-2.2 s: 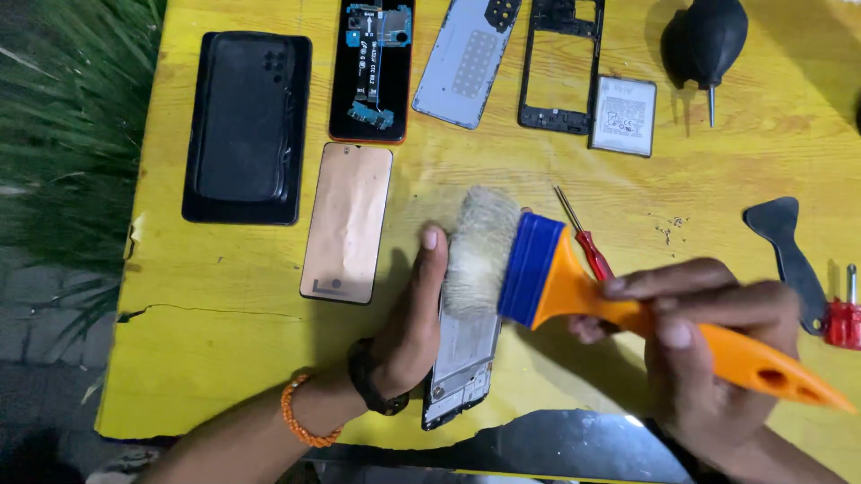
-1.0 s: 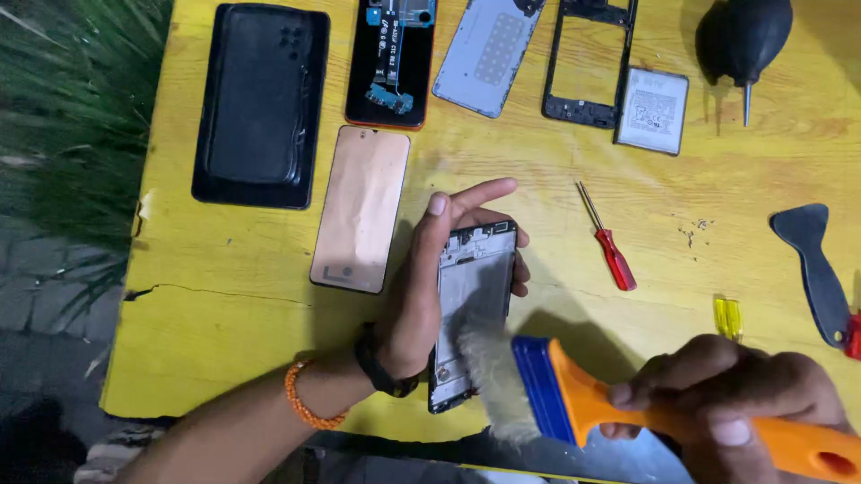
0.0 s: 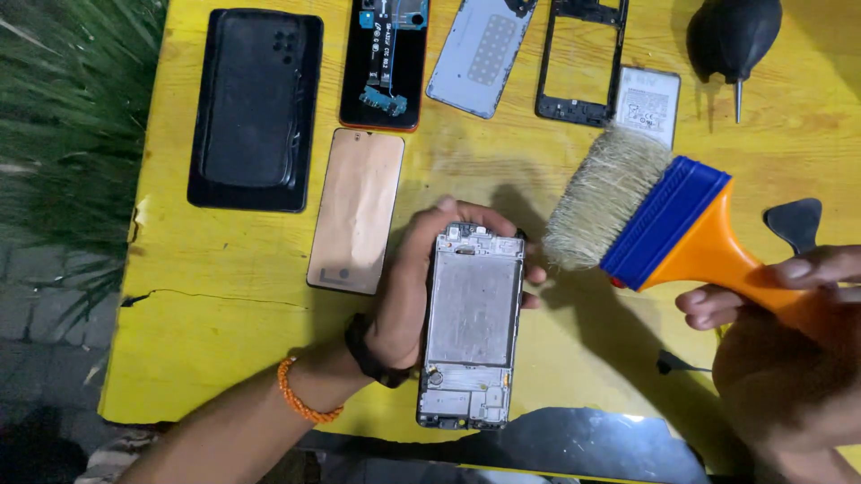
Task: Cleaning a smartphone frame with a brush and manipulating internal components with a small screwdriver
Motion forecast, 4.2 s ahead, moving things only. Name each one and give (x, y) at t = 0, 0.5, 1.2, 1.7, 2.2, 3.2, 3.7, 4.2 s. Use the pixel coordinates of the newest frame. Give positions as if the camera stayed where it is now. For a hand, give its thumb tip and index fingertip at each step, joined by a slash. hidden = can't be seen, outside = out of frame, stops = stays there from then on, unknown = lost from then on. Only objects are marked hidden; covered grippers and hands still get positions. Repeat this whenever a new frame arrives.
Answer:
orange and blue paintbrush: (706, 250) (700, 253) (704, 261) (705, 263) (709, 264) (717, 272) (716, 273) (723, 282)
left hand: (454, 211)/(509, 235) (488, 247)/(520, 235) (483, 254)/(520, 238) (488, 258)/(521, 237) (481, 254)/(518, 239) (476, 258)/(507, 240) (477, 262)/(507, 241) (465, 263)/(497, 243)
right hand: (854, 302)/(797, 272) (855, 311)/(793, 278) (854, 321)/(798, 285) (849, 319)/(804, 290) (852, 318)/(806, 289) (841, 330)/(807, 296) (830, 330)/(806, 299) (839, 346)/(811, 306)

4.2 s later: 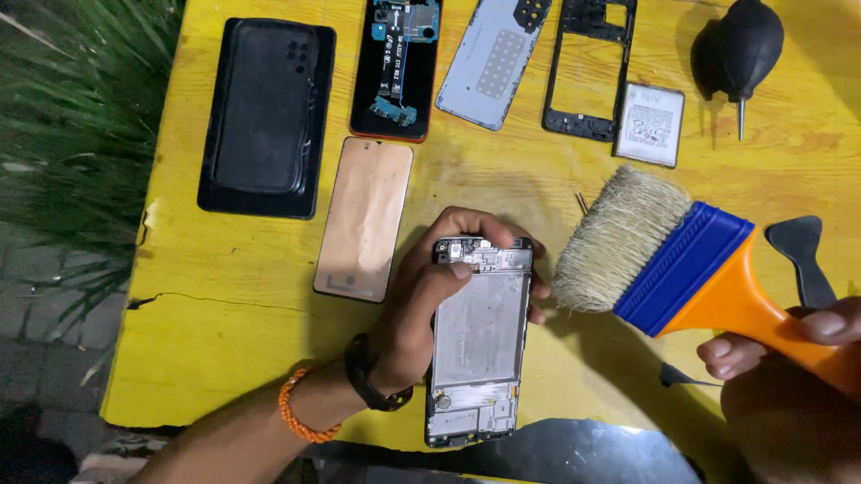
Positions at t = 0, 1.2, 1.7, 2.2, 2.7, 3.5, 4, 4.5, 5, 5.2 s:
orange and blue paintbrush: (727, 296) (721, 297) (731, 300) (679, 359) (706, 313) (576, 353) (569, 420) (581, 372) (588, 370) (583, 361)
silver phone chassis: (479, 340) (481, 339) (477, 335) (477, 327) (487, 338) (473, 306) (467, 298) (455, 285) (449, 282) (442, 276)
left hand: (477, 272)/(508, 252) (488, 274)/(507, 258) (467, 268)/(505, 255) (452, 260)/(501, 243) (479, 274)/(518, 253) (437, 226)/(474, 214) (424, 211)/(470, 204) (406, 201)/(453, 191) (392, 194)/(441, 187) (386, 193)/(434, 183)
right hand: (842, 361)/(813, 321) (761, 349)/(809, 319) outside/(822, 328) outside/(838, 353) (792, 362)/(761, 347) (686, 408)/(684, 408) (674, 408)/(671, 415) (606, 401)/(643, 379) (699, 395)/(639, 403) (698, 368)/(667, 386)

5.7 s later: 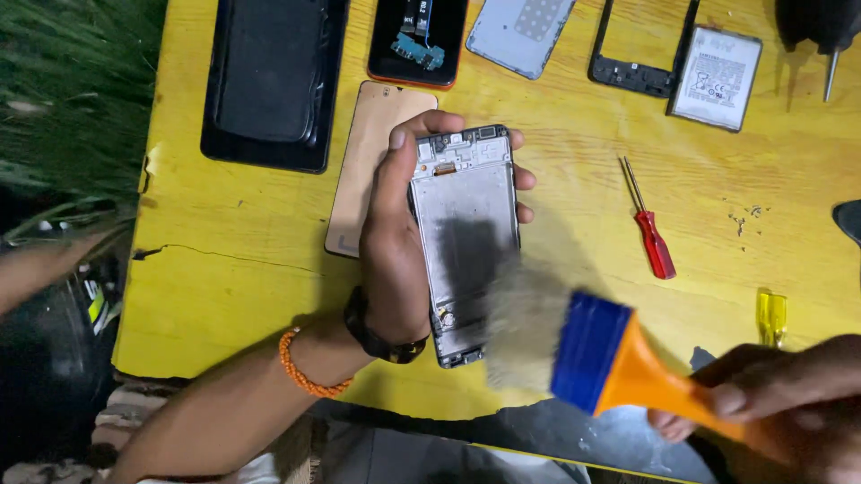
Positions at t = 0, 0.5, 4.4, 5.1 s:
orange and blue paintbrush: (640, 374) (603, 350) hidden outside
silver phone chassis: (467, 243) (467, 243) (597, 333) (613, 357)
left hand: (404, 139)/(460, 133) (404, 142)/(457, 135) outside/(608, 455) (594, 295)/(647, 233)
right hand: (727, 447)/(746, 438) (746, 361)/(719, 381) (698, 262)/(665, 210) (706, 331)/(685, 292)

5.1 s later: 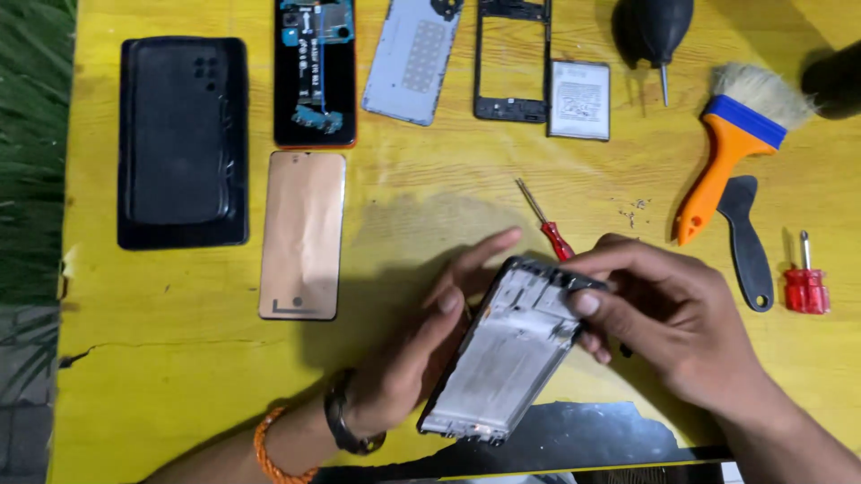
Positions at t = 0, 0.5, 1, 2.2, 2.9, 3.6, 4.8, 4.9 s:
silver phone chassis: (506, 351) (515, 367) (531, 374) (439, 301) (431, 317) (443, 318) stops
thin red screwdriver: (549, 230) (549, 230) (549, 230) (551, 229) (572, 272) (567, 258) (715, 143) (717, 125)
left hand: (458, 300)/(513, 237) (486, 350)/(539, 277) (498, 377)/(555, 307) (400, 243)/(430, 203) (407, 277)/(458, 267) (421, 280)/(458, 278) (425, 271)/(481, 264) (423, 273)/(480, 263)
right hand: (581, 310)/(560, 280) (573, 319)/(551, 306) (600, 343)/(581, 335) (573, 257)/(589, 236) (611, 275)/(624, 255) (600, 258)/(599, 246) (723, 110)/(741, 77) (708, 104)/(766, 75)

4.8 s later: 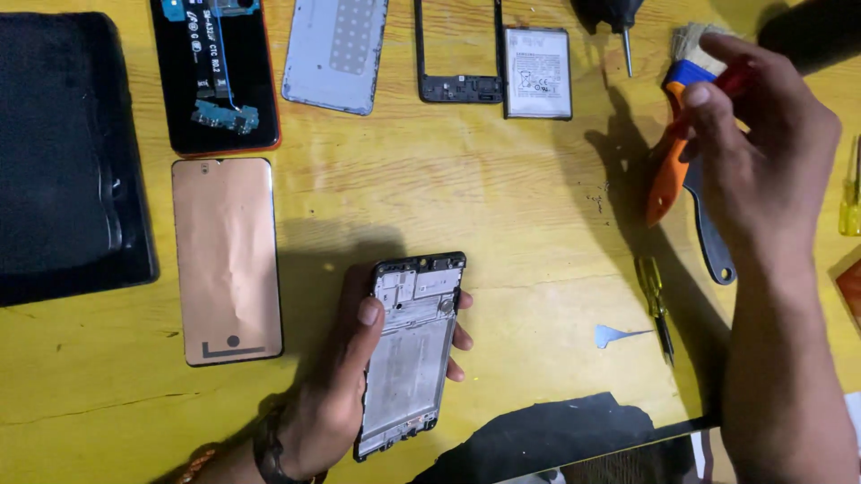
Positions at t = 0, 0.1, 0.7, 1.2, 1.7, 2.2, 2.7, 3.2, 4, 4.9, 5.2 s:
silver phone chassis: (409, 354) (410, 355) (390, 370) (383, 376) (383, 374) (378, 378) (375, 366) (370, 345) (403, 348) (452, 348) (425, 320)
thin red screwdriver: (686, 118) (687, 97) (533, 173) (417, 168) (676, 54) (636, 99) (636, 109) stops
left hand: (375, 307)/(443, 281) (373, 309)/(441, 281) (355, 319)/(412, 300) (348, 321)/(410, 298) (351, 318)/(413, 293) (345, 312)/(404, 301) (340, 305)/(397, 293) (318, 275)/(409, 256) (338, 300)/(411, 222) (428, 448)/(497, 308) (419, 420)/(472, 268)
right hand: (696, 81)/(715, 42) (678, 73)/(743, 39) (507, 147)/(527, 99) (377, 150)/(391, 123) (651, 44)/(671, 11) (620, 75)/(632, 54) (678, 108)/(680, 94) (673, 165)/(645, 152) (469, 322)/(466, 277) (493, 292)/(485, 291) (507, 271)/(474, 246)

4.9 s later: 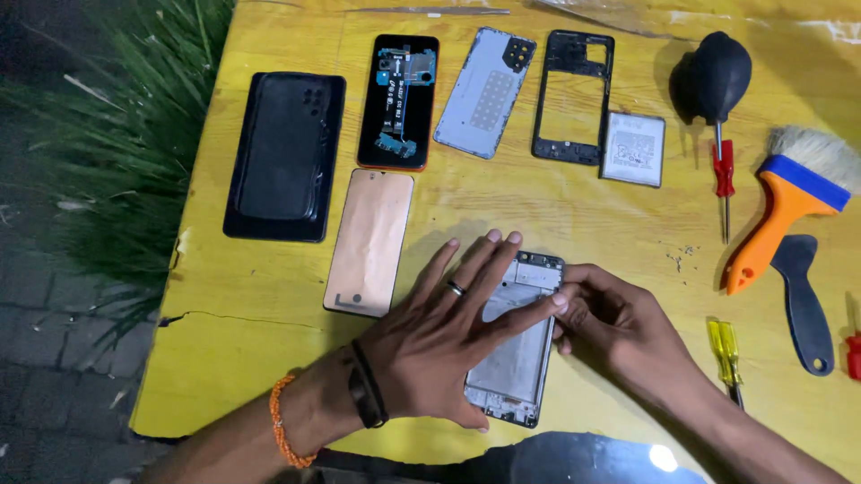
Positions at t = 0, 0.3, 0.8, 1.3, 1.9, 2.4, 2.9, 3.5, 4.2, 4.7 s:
orange and blue paintbrush: (788, 203) (788, 203) (788, 203) (788, 203) (788, 203) (788, 203) (788, 203) (787, 183) (827, 165) (601, 277)
silver phone chassis: (514, 339) (497, 308) (481, 246) stops
copper-backed phone screen: (369, 242) (369, 242) (369, 242) (368, 228) (343, 226) (422, 226) (509, 290) (458, 264) (470, 249) (483, 264)
left hand: (475, 429)/(558, 298) (473, 396)/(544, 268) (439, 269)/(432, 176) (386, 278)/(374, 206) (369, 266)/(372, 199) (407, 267)/(397, 176) (513, 267)/(576, 300) (448, 234)/(526, 259) (435, 219)/(512, 241) (450, 232)/(507, 228)
right hand: (558, 300)/(551, 300) (572, 280)/(548, 261) (597, 272)/(572, 267) (596, 269)/(575, 268) (599, 272)/(573, 270) (584, 289)/(564, 267) (608, 262)/(608, 260) (780, 215)/(829, 180) outside (679, 378)/(673, 317)

